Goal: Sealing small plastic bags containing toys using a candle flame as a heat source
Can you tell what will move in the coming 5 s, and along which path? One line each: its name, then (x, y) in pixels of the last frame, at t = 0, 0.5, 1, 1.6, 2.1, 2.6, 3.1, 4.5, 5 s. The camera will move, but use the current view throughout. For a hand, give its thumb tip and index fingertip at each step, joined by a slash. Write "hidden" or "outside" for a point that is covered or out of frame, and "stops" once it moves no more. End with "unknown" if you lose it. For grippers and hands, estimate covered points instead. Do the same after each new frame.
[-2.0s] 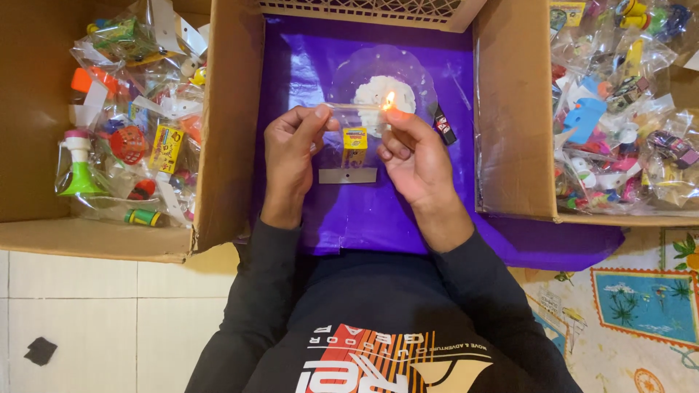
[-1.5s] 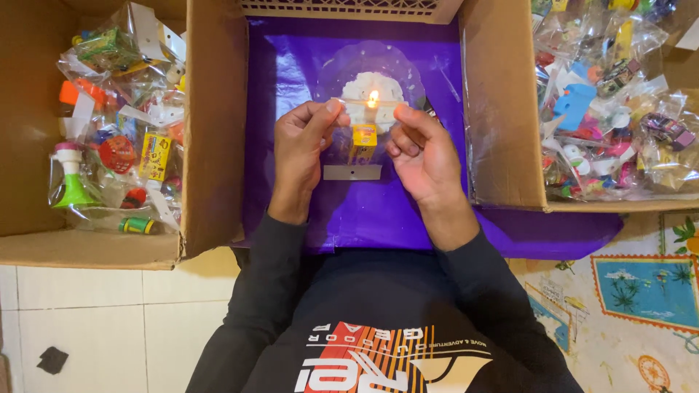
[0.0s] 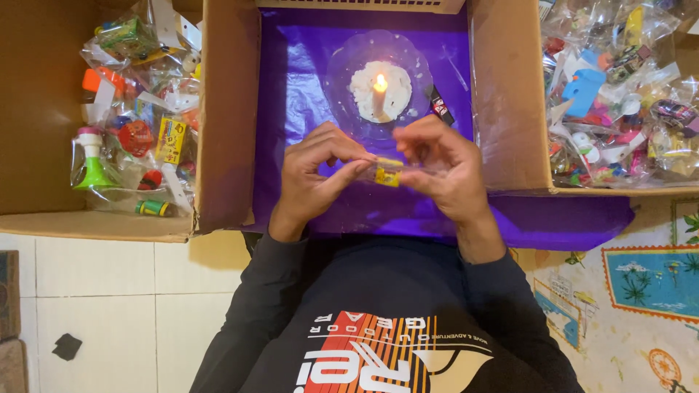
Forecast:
clear bag with yellow toy box: (388, 175) (364, 183) (332, 187) (314, 177) (328, 183) (337, 179) (346, 179) (361, 161) (345, 150)
left hand: (373, 158)/(373, 158) (360, 166)/(357, 169) (334, 165)/(329, 162) (308, 159)/(302, 155) (333, 163)/(330, 159) (339, 160)/(335, 158) (349, 154)/(347, 153) (334, 126)/(327, 109) (316, 114)/(302, 99)
right hand: (395, 172)/(399, 140) (369, 184)/(370, 151) (341, 175)/(345, 157) (332, 170)/(335, 160) (341, 173)/(349, 136) (353, 168)/(356, 139) (377, 148)/(372, 149) (390, 117)/(389, 120) (373, 102)/(376, 112)

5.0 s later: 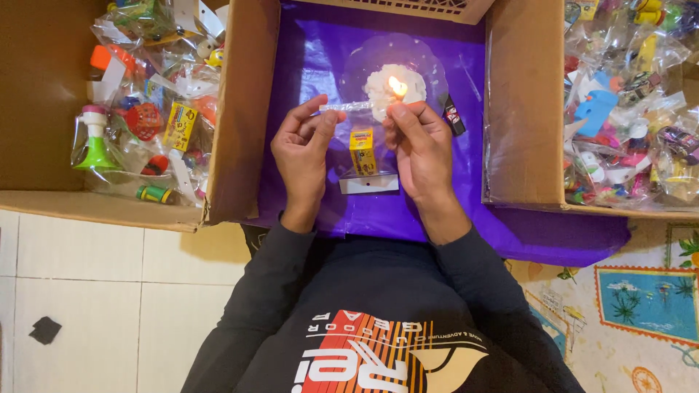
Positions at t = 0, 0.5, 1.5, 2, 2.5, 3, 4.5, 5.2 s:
clear bag with yellow toy box: (364, 151) (364, 147) (383, 139) (400, 136) (416, 139) (426, 139) (343, 167) (331, 191)
left hand: (338, 113)/(325, 97) (337, 105)/(318, 98) (362, 99)/(340, 92) (384, 95)/(363, 89) (407, 95)/(386, 87) (418, 99)/(396, 91) (342, 152)/(333, 139) (335, 178)/(334, 173)
right hand: (396, 105)/(398, 116) (396, 102)/(396, 112) (420, 95)/(419, 104) (443, 95)/(438, 105) (463, 104)/(458, 110) (473, 112)/(469, 118) (381, 165)/(387, 138) (360, 181)/(363, 155)

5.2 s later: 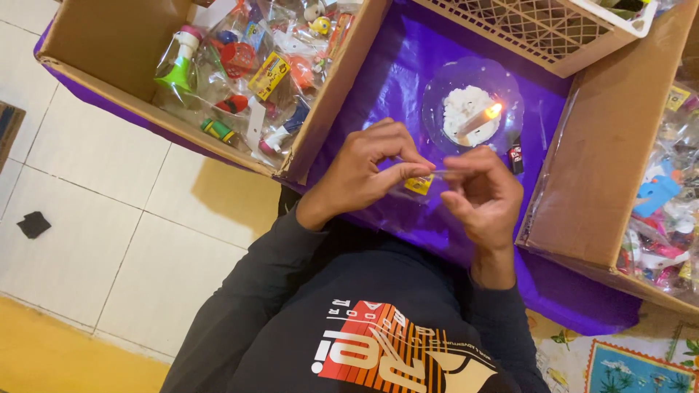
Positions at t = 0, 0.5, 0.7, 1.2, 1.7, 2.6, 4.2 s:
clear bag with yellow toy box: (418, 183) (410, 182) (408, 177) (393, 174) (374, 129) (250, 0) (250, 0)
clear bag with blue toy: (655, 194) (655, 194) (655, 194) (655, 194) (655, 194) (655, 194) outside
left hand: (431, 172)/(431, 167) (427, 167)/(425, 163) (424, 164)/(424, 156) (405, 166)/(405, 161) (280, 133)/(269, 105) (259, 93)/(254, 102) outside
right hand: (442, 184)/(451, 161) (436, 167)/(438, 156) (428, 165)/(433, 161) (399, 182)/(426, 113) (380, 153)/(388, 120) (312, 148)/(299, 95) outside

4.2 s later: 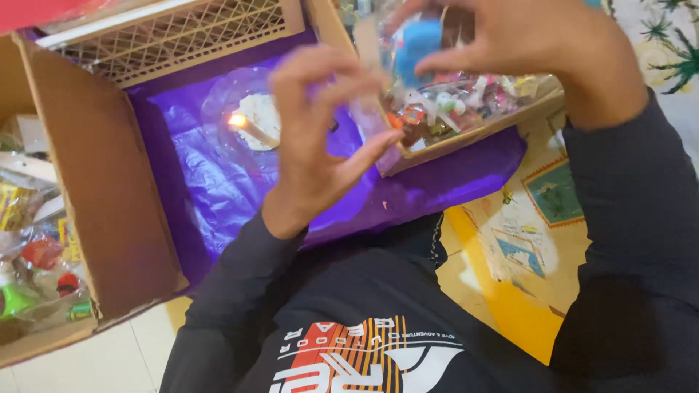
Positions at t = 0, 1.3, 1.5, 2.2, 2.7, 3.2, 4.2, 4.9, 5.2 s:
clear bag with blue toy: (417, 49) (239, 221) (249, 236) (305, 240) (307, 233) stops
left hand: (405, 129)/(375, 81) (217, 242)/(217, 208) (209, 245)/(212, 192) (280, 210)/(273, 200) (286, 212)/(285, 206) (284, 215)/(286, 204) (269, 230)/(278, 203) stops
right hand: (416, 91)/(388, 41) (238, 184)/(257, 177) (244, 215)/(253, 211) (298, 200)/(292, 189) (291, 199)/(288, 196) (299, 204)/(293, 201) (318, 193)/(309, 196) (310, 192)/(282, 193) (311, 193)/(288, 200)

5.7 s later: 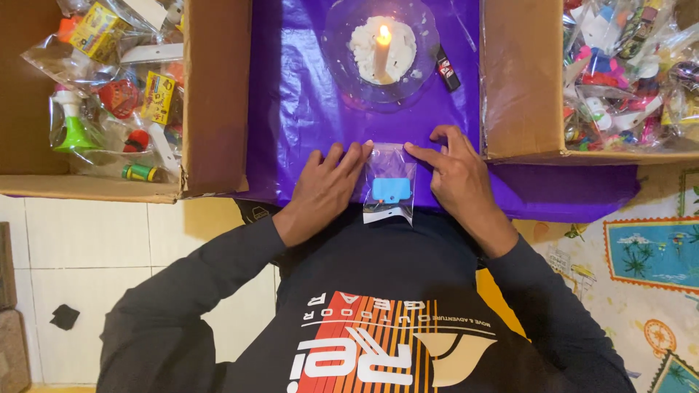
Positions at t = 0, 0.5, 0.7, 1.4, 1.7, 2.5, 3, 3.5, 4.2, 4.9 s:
clear bag with blue toy: (390, 189) (390, 190) (389, 190) (385, 191) (382, 188) (378, 178) (362, 131) (368, 181) (373, 185) (375, 186)
left hand: (347, 173)/(370, 146) (346, 175)/(370, 145) (347, 175)/(370, 145) (367, 152)/(370, 141) (379, 160)/(379, 138) (373, 145)/(372, 134) (345, 91)/(342, 79) (356, 137)/(357, 126) (361, 143)/(364, 138) (360, 151)/(360, 155)
right hand: (443, 152)/(408, 152) (416, 152)/(387, 144) (418, 153)/(390, 149) (404, 158)/(407, 147) (401, 159)/(402, 142) (399, 143)/(403, 134) (399, 95)/(399, 90) (397, 146)/(397, 132) (392, 147)/(388, 139) (398, 158)/(388, 155)

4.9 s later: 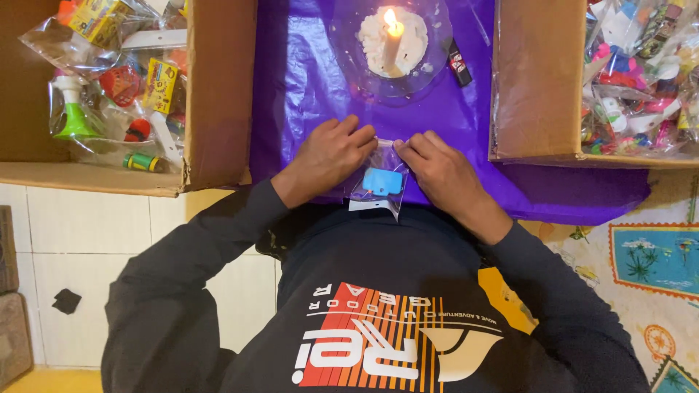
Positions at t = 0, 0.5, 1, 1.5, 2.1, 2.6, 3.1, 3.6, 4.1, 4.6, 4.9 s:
clear bag with blue toy: (382, 181) (382, 182) (384, 181) (384, 183) (385, 184) (386, 184) (386, 184) (385, 185) (385, 185) (381, 187) (378, 163)
left hand: (368, 145)/(368, 148) (362, 166)/(373, 147) (363, 158)/(371, 146) (367, 158)/(370, 154) (380, 144)/(374, 144) (375, 150)/(371, 151) (371, 160)/(371, 159) (364, 168)/(374, 157) (362, 165)/(370, 161) (373, 156)/(369, 152) (366, 132)/(364, 133)
right hand: (407, 152)/(397, 150) (406, 161)/(382, 144) (432, 162)/(402, 146) (402, 151)/(407, 149) (400, 151)/(400, 143) (403, 159)/(396, 158) (407, 166)/(387, 155) (436, 161)/(405, 158) (394, 155)/(395, 148) (383, 157)/(385, 147) (391, 135)/(393, 128)

